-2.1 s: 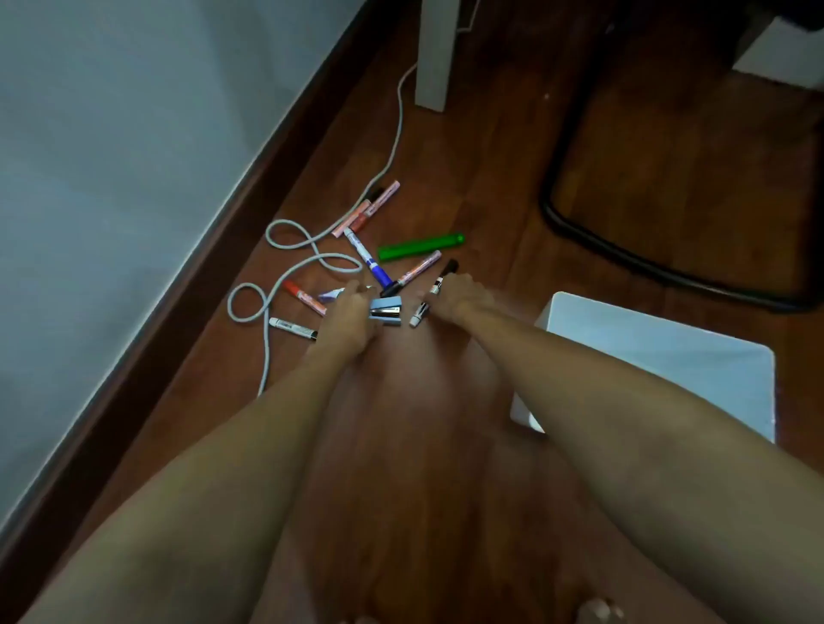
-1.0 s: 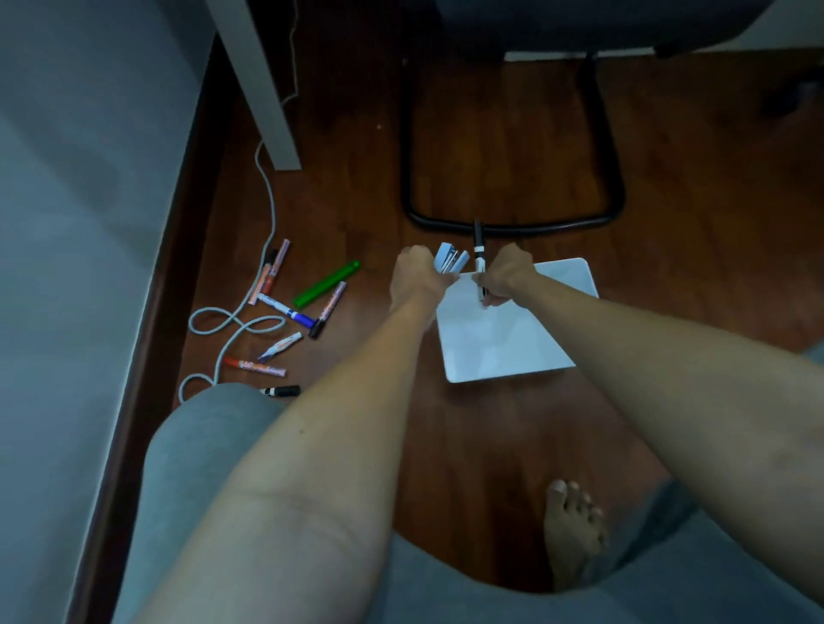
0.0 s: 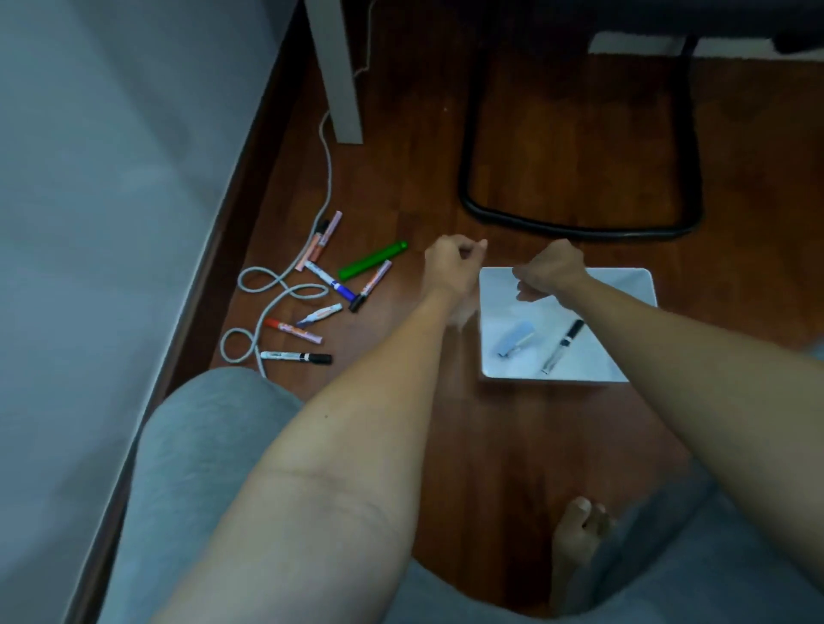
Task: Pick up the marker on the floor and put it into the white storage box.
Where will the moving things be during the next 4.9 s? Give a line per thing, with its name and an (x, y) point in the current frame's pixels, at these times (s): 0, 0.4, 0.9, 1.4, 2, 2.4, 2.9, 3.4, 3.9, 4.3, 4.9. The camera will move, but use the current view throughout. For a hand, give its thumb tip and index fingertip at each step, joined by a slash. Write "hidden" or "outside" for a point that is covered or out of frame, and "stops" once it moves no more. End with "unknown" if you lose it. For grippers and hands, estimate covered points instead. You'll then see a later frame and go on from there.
white marker with black cap: (296, 356) (296, 356) (296, 358) (300, 364) (361, 282) (499, 250) (531, 325) (488, 360) stops
red-capped marker: (294, 331) (294, 331) (294, 331) (298, 335) (375, 258) (528, 249) (553, 338) (530, 342) stops
white correction pen: (319, 314) (319, 314) (319, 314) (319, 314) (319, 314) (319, 314) (319, 314) (319, 314) (319, 314) (325, 312) (431, 239)
pink marker with black cap: (371, 286) (371, 286) (371, 286) (371, 286) (371, 286) (371, 286) (371, 286) (369, 288) (367, 289) (374, 290) (461, 247)
left hand: (482, 243)/(479, 259) (333, 263)/(340, 287) (276, 349)/(274, 366) (299, 353)/(289, 364) (364, 274)/(360, 284) (508, 245)/(500, 250) (535, 301)/(528, 308) (396, 248)/(396, 254) (302, 316)/(298, 313) (327, 331)/(319, 329) (435, 262)/(426, 259)
right hand: (517, 274)/(524, 286) (402, 262)/(415, 271) (305, 326)/(315, 318) (316, 342)/(312, 323) (382, 280)/(395, 280) (523, 281)/(541, 287) (557, 321)/(571, 329) (435, 243)/(444, 250) (363, 281)/(379, 279) (368, 292)/(383, 286) (457, 248)/(468, 263)

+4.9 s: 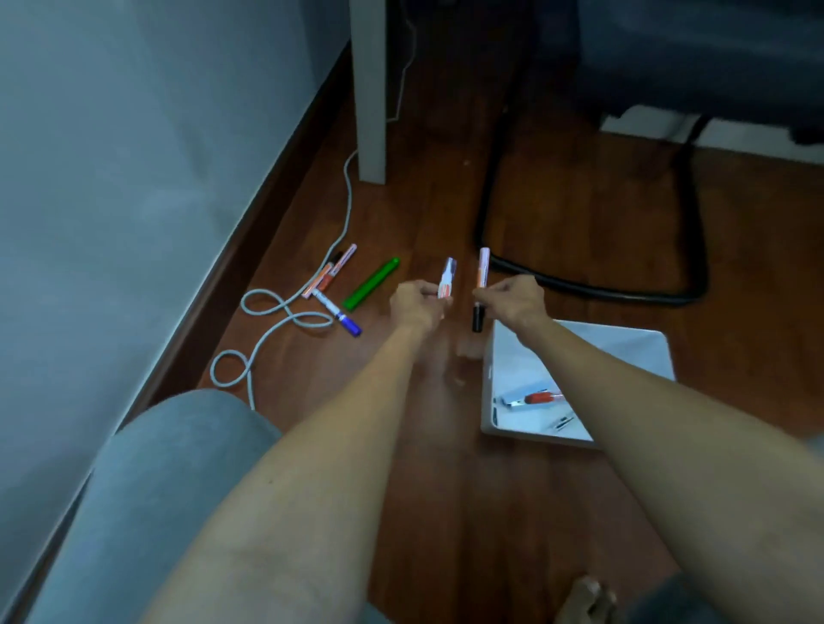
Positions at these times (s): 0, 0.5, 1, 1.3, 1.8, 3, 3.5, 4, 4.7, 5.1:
white correction pen: (447, 279) (539, 344) (524, 370) stops
pink marker with black cap: (480, 289) (570, 368) (548, 375) stops
white marker with blue cap: (336, 311) (336, 311) (336, 311) (336, 311) (340, 314) (376, 344) (412, 298) (518, 349) (526, 402) (526, 402)
green plastic case: (372, 283) (372, 283) (372, 283) (372, 283) (371, 288) (397, 337) (447, 280) (537, 351) (540, 394) (540, 394)
left hand: (451, 303)/(441, 299) (548, 361)/(535, 356) (412, 288)/(411, 294) (350, 296)/(347, 300) (350, 313)/(347, 310) (381, 350)/(373, 347) (418, 309)/(410, 298) (522, 362)/(517, 347) (471, 261)/(470, 265) (400, 203)/(400, 210)
right hand: (474, 291)/(483, 307) (569, 362)/(571, 379) (458, 267)/(461, 277) (395, 286)/(402, 279) (371, 298)/(368, 287) (396, 349)/(413, 336) (435, 295)/(451, 295) (526, 371)/(539, 371) (541, 279)/(560, 298) (483, 224)/(491, 243)

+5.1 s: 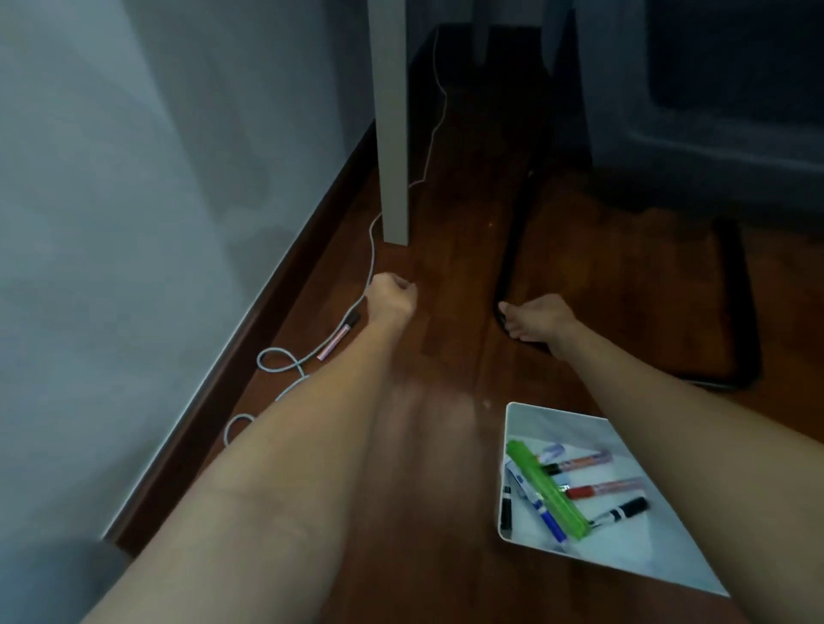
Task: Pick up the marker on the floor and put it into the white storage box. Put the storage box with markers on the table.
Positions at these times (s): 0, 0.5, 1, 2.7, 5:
pink marker with black cap: (339, 336) (340, 329) (342, 323) (583, 446) outside
red-capped marker: (367, 324) (367, 324) (372, 317) (606, 467) outside
left hand: (411, 286)/(412, 290) (350, 312)/(347, 313) (339, 331)/(330, 326) (589, 443)/(574, 444) unknown
right hand: (498, 305)/(506, 323) (388, 312)/(400, 326) (364, 328)/(380, 327) (601, 478)/(607, 485) unknown

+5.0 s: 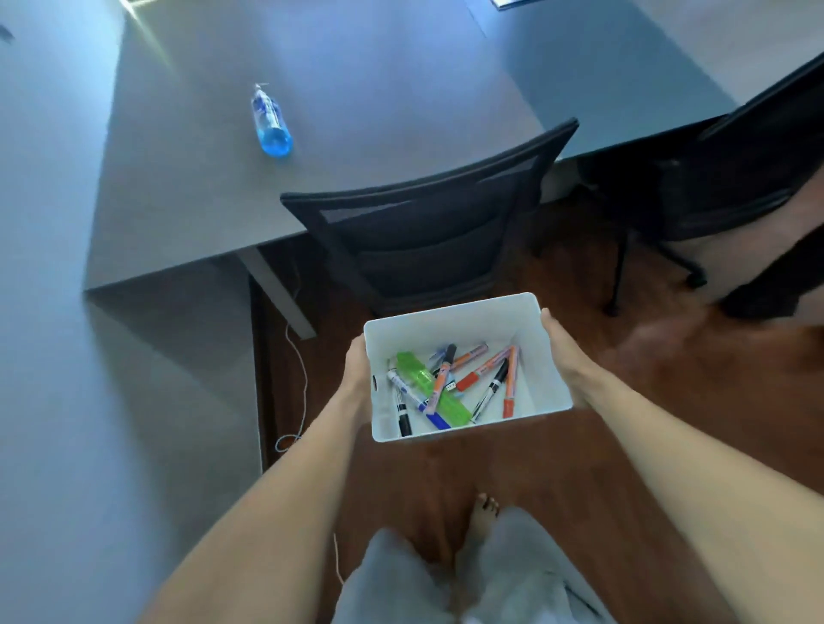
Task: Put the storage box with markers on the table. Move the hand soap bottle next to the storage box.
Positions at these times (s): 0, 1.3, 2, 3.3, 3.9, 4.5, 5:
white storage box: (465, 367) (413, 20) (372, 52) (372, 56) (369, 50) stops
left hand: (387, 336)/(392, 355) outside (292, 32)/(303, 36) (311, 30)/(325, 50) (220, 16)/(235, 50) (231, 106)/(231, 113) (254, 101)/(251, 104)
right hand: (544, 311)/(503, 350) outside (441, 6)/(418, 58) (421, 10)/(422, 68) outside (260, 86)/(273, 99) (253, 95)/(266, 92)

